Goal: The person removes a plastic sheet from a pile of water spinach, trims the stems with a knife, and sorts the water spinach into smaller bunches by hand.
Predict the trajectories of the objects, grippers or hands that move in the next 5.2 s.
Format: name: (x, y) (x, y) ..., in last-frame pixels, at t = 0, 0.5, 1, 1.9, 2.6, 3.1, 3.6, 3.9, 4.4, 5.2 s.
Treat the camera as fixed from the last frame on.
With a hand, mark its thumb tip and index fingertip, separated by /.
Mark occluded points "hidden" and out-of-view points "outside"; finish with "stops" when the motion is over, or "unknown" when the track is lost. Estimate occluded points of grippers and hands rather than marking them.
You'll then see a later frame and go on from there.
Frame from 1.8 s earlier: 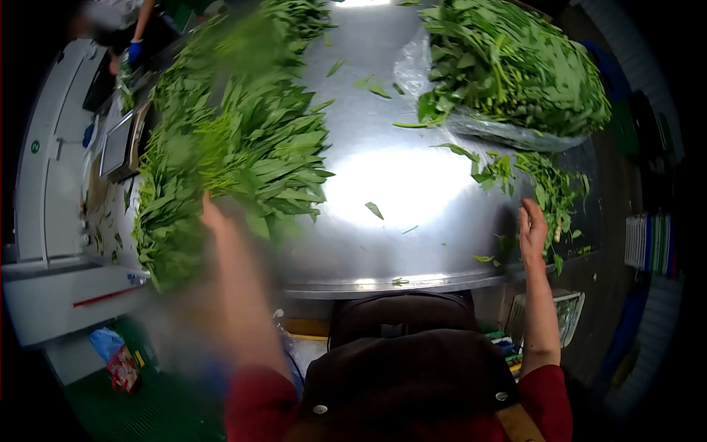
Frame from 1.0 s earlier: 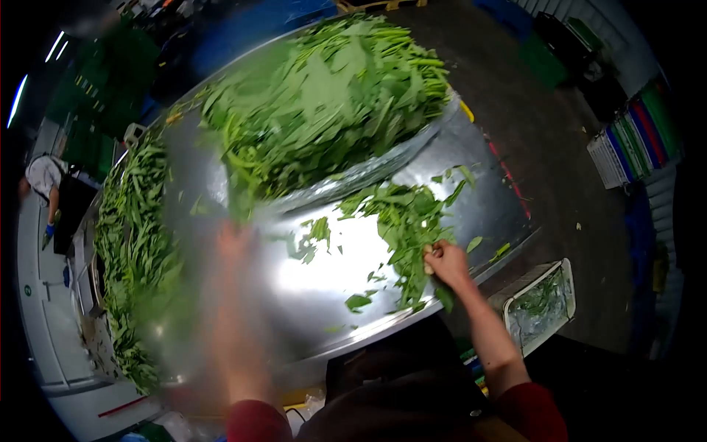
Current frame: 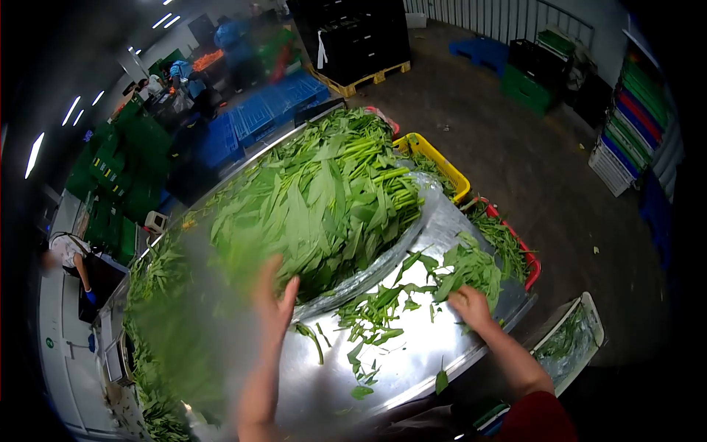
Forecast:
curved knife with wooden handle: (424, 335) (453, 300) (450, 298) (447, 299) (447, 299) (447, 299) (447, 299) (447, 299) (447, 299) (435, 302)
bunch of water spinach: (326, 182) (345, 157) (351, 153) (326, 136) (316, 133) (324, 137) (341, 144) (293, 148) (231, 339) (265, 387)
left hand: (293, 281)/(279, 259) (364, 167)/(339, 137) (361, 169)/(352, 139) (325, 149)/(322, 121) (322, 149)/(315, 136) (330, 157)/(326, 135) (351, 165)/(344, 135) (299, 159)/(292, 143) (220, 341)/(212, 310) (296, 379)/(271, 357)
right hand: (451, 301)/(457, 293) (450, 307)/(456, 298) (449, 308)/(454, 298) (376, 161)/(364, 147) (373, 150)/(370, 108) (354, 139)/(349, 136) (368, 145)/(366, 143) (356, 152)/(355, 129) (388, 244)/(386, 235) (430, 310)/(431, 300)

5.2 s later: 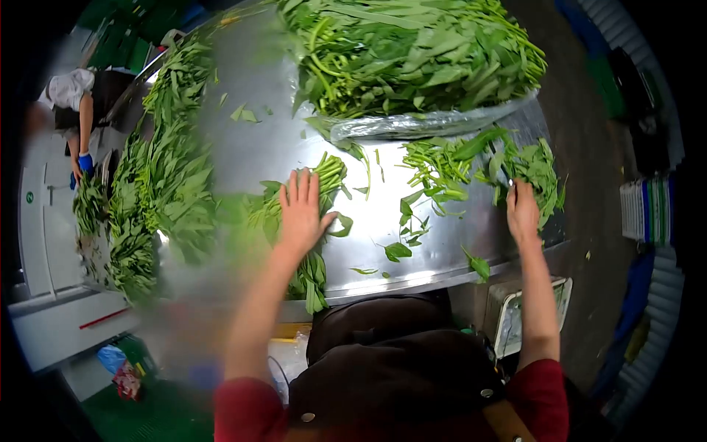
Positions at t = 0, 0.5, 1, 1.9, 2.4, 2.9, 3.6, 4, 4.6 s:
curved knife with wooden handle: (513, 186) (337, 190) (341, 184) (461, 200) stops
bunch of water spinach: (293, 215) (283, 210) (285, 214) (278, 230) (279, 217) (291, 207) (305, 245) (293, 227) (312, 202)
left hand: (332, 213)/(313, 174) (321, 193)/(292, 165) (316, 190)/(295, 171) (245, 207)/(238, 197) (285, 253)/(250, 224) (256, 248)/(247, 210) (265, 276)/(263, 222) (261, 275)/(239, 222) (280, 247)/(230, 198)
right hand: (513, 189)/(515, 181) (343, 209)/(348, 200) (343, 199)/(347, 193) (313, 244)/(328, 247) (271, 230)/(281, 245) (394, 234)/(388, 234) (319, 230)/(305, 211) (403, 195)/(402, 182) (339, 248)/(326, 230)

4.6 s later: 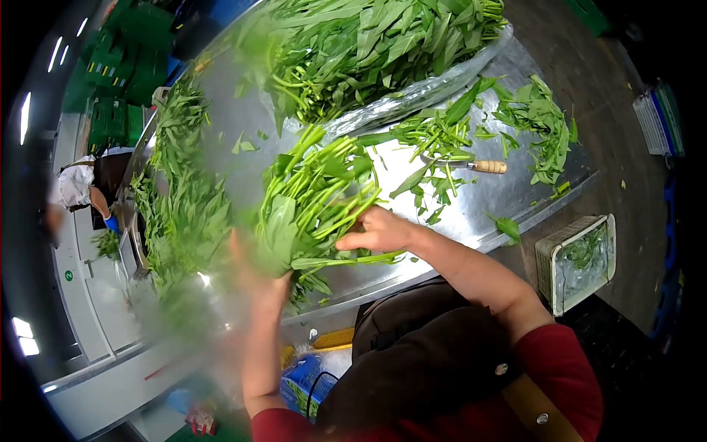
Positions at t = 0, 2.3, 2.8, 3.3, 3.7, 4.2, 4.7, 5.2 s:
bunch of water spinach: (307, 210) (321, 215) (294, 213) (310, 213) (308, 223) (326, 233) (337, 257) (340, 259)
left hand: (294, 259)/(234, 226) (297, 261)/(241, 237) (283, 258)/(231, 241) (293, 260)/(252, 249) (283, 270)/(237, 260) (298, 266)/(262, 256) (302, 283)/(282, 273) (299, 288)/(284, 276)
right hand: (340, 246)/(326, 232) (389, 194)/(387, 184) (427, 154)/(420, 146) (335, 203)/(347, 163) (399, 161)/(402, 149) (366, 201)/(356, 196) (447, 170)/(451, 166) (428, 167)/(427, 186)

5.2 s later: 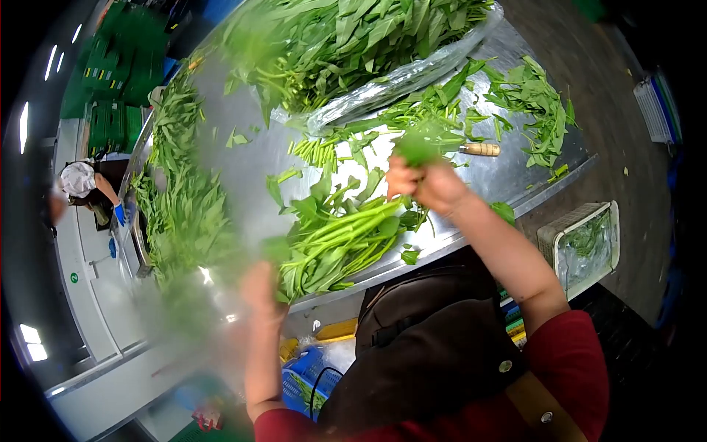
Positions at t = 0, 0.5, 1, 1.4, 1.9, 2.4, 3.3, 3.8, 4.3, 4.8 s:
bunch of water spinach: (326, 245) (337, 249) (332, 246) (326, 243) (317, 250) (312, 239) (299, 229) (302, 231) (299, 226) (297, 222)
left hand: (287, 275)/(268, 262) (288, 270)/(292, 257) (282, 274)/(283, 260) (267, 273)/(270, 265) (258, 282)/(254, 269) (268, 271)/(247, 250) (267, 271)/(243, 248) (282, 274)/(251, 247) (276, 276)/(249, 245) (276, 266)/(245, 239)
right hand: (407, 147)/(406, 167) (335, 226)/(366, 229) (420, 107)/(410, 120) (365, 166)/(322, 130) (406, 158)/(402, 144) (391, 109)/(401, 132) (411, 146)/(396, 119) (398, 138)/(401, 143) (405, 117)/(401, 130) (380, 146)/(368, 161)

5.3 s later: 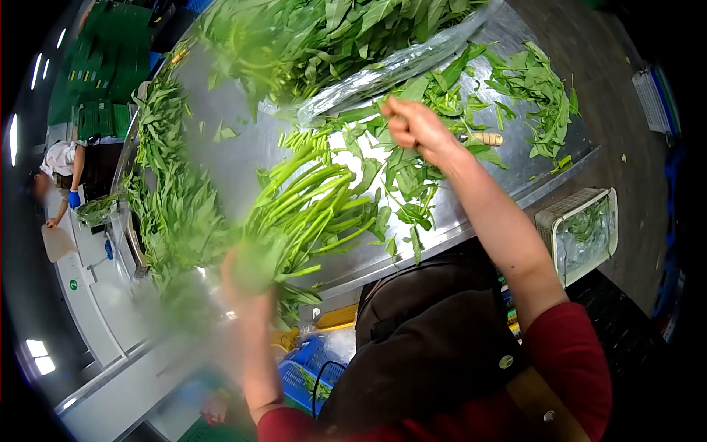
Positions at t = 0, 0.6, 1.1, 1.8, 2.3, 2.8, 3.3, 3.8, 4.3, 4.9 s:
bunch of water spinach: (293, 223) (291, 227) (289, 247) (281, 241) (266, 251) (292, 246) (315, 255) (327, 260) (304, 258) (322, 257)
left hand: (271, 272)/(236, 247) (274, 275)/(240, 248) (271, 292)/(258, 263) (292, 290)/(282, 262) (273, 295)/(280, 284) (296, 298)/(282, 266) (314, 309)/(303, 270) (321, 314)/(312, 271) (309, 302)/(304, 276) (334, 310)/(316, 273)
right hand: (386, 110)/(371, 118) (334, 173)/(347, 175) (382, 109)/(382, 135) (303, 243)/(306, 225) (395, 182)/(394, 155) (409, 124)/(403, 89) (371, 141)/(378, 148) (404, 96)/(400, 102) (397, 216)/(392, 235) (399, 181)/(405, 163)

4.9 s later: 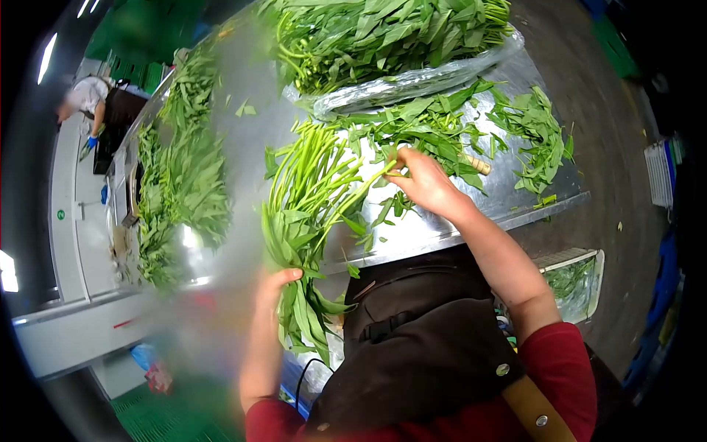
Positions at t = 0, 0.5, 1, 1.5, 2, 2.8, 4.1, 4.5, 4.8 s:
bunch of water spinach: (300, 221) (233, 237) (216, 233) (236, 215) (229, 207) (239, 217) (264, 218) (260, 216) (233, 205)
small bunch of water spinach: hidden hidden hidden hidden hidden hidden (291, 181) (285, 181) (280, 149)
left hand: (298, 274)/(292, 240) (230, 277)/(238, 262) (212, 267)/(221, 257) (226, 254)/(229, 236) (217, 240)/(213, 208) (288, 246)/(292, 241) (293, 242)/(300, 231) (290, 239)/(295, 237) (251, 240)/(254, 236)
right hand: (383, 169)/(393, 159) (315, 183)/(305, 158) (349, 223)/(344, 214) (346, 205)/(354, 196) (362, 159)/(371, 167) (254, 169)/(252, 156) (301, 215)/(307, 221) (289, 206)/(296, 218) (287, 189)/(289, 193)

